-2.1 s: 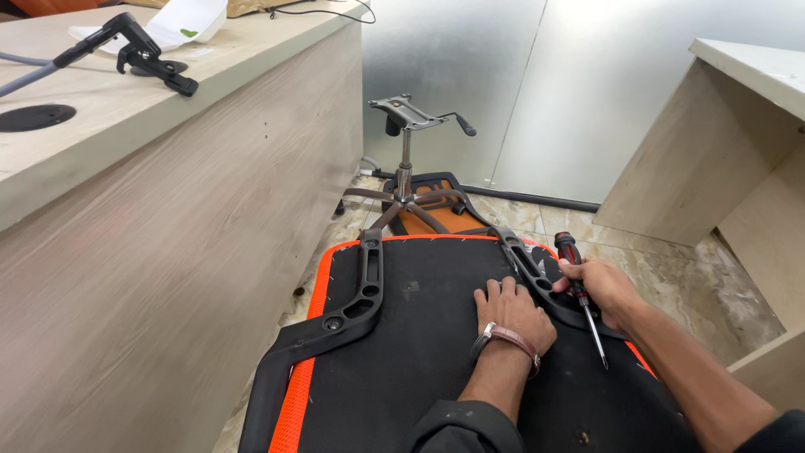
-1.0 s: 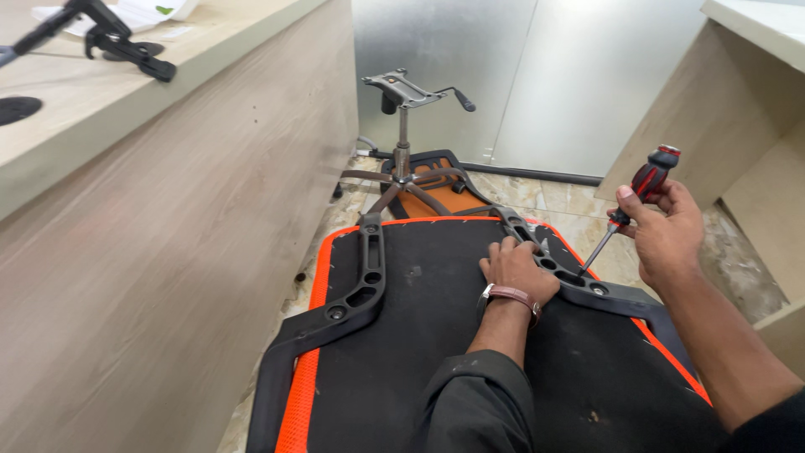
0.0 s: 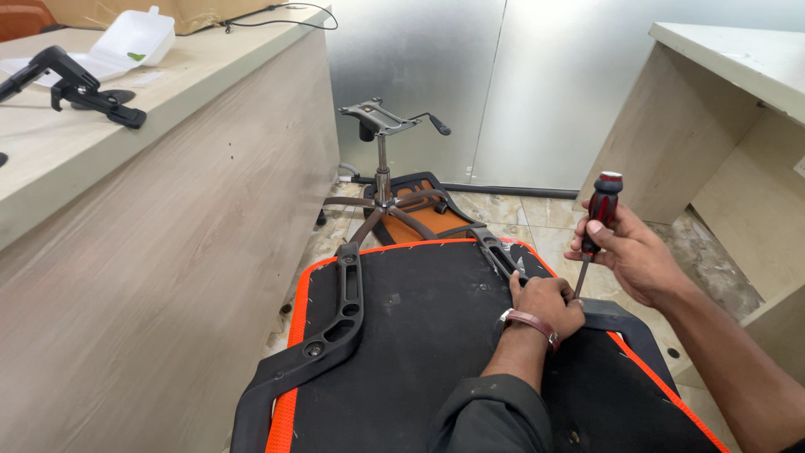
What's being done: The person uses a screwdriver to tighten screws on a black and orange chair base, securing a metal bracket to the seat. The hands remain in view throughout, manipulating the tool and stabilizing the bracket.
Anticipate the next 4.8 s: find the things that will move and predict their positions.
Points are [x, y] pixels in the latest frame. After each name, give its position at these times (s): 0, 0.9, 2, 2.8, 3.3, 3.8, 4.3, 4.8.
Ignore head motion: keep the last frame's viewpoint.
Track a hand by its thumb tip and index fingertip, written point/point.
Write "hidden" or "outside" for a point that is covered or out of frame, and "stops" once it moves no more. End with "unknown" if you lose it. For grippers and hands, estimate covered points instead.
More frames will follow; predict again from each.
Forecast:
red and black screwdriver: [594, 235] [555, 238] [463, 234] [465, 242] [452, 239] [447, 243] [448, 242] [456, 243]
left hand: [580, 306]/[573, 307] [547, 323]/[543, 307] [443, 311]/[444, 304] stops
right hand: [594, 224]/[586, 209] [538, 237]/[546, 225] [454, 237]/[469, 206] [446, 215]/[455, 225] [431, 212]/[443, 234] [421, 210]/[434, 223] [420, 216]/[441, 222] [423, 204]/[443, 218]

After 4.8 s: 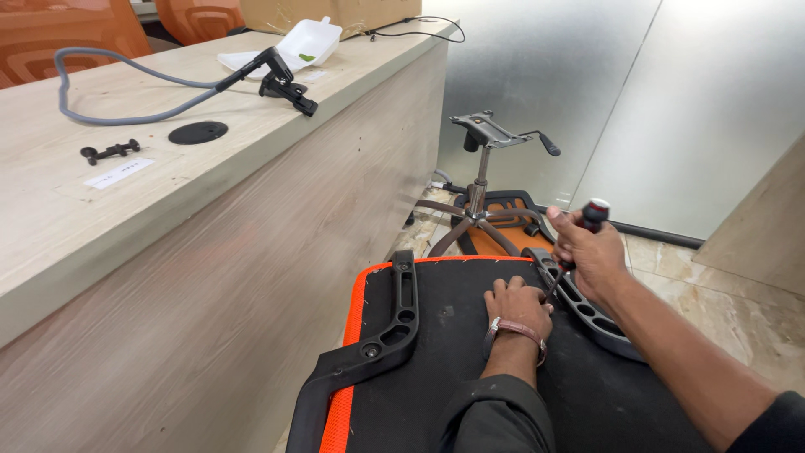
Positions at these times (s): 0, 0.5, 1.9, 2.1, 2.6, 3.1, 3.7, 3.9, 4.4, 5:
red and black screwdriver: [575, 248] [566, 243] [585, 252] [571, 246] [586, 254] [596, 258] [596, 256] [589, 251] [584, 250] [582, 247]
right hand: [551, 210]/[567, 226] [543, 221]/[552, 220] [561, 263]/[570, 252] [561, 264]/[562, 242] [562, 264]/[566, 253] [572, 264]/[575, 252] [572, 262]/[577, 252] [580, 261]/[580, 241] [571, 263]/[573, 244] [569, 263]/[569, 246]

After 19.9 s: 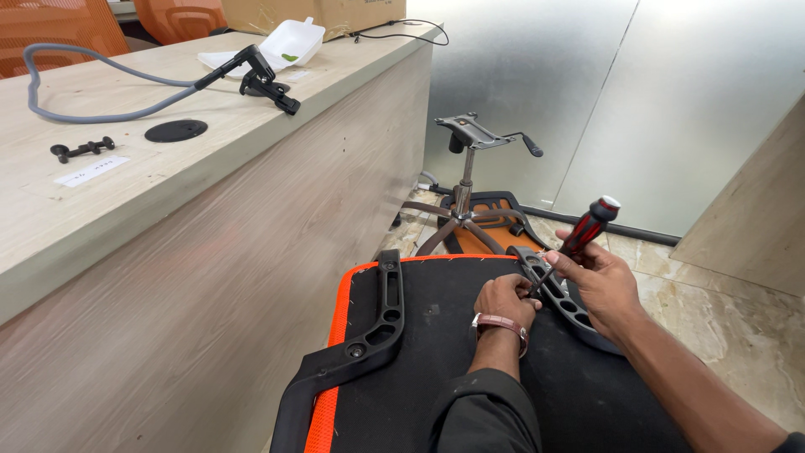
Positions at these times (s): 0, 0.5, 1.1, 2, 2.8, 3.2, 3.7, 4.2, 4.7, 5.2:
left hand: [535, 303]/[531, 289] [540, 306]/[531, 293] [539, 308]/[529, 294] [542, 308]/[529, 298] [540, 306]/[526, 298] [548, 318]/[525, 306] [546, 314]/[525, 303] [541, 311]/[531, 300] [548, 312]/[525, 303] [542, 310]/[533, 301]
right hand: [552, 258]/[556, 237] [554, 256]/[557, 232] [562, 256]/[563, 234] [553, 258]/[558, 230] [568, 259]/[572, 233] [558, 260]/[563, 235] [550, 263]/[560, 241] [552, 264]/[559, 248] [560, 262]/[556, 239] [548, 261]/[560, 247]

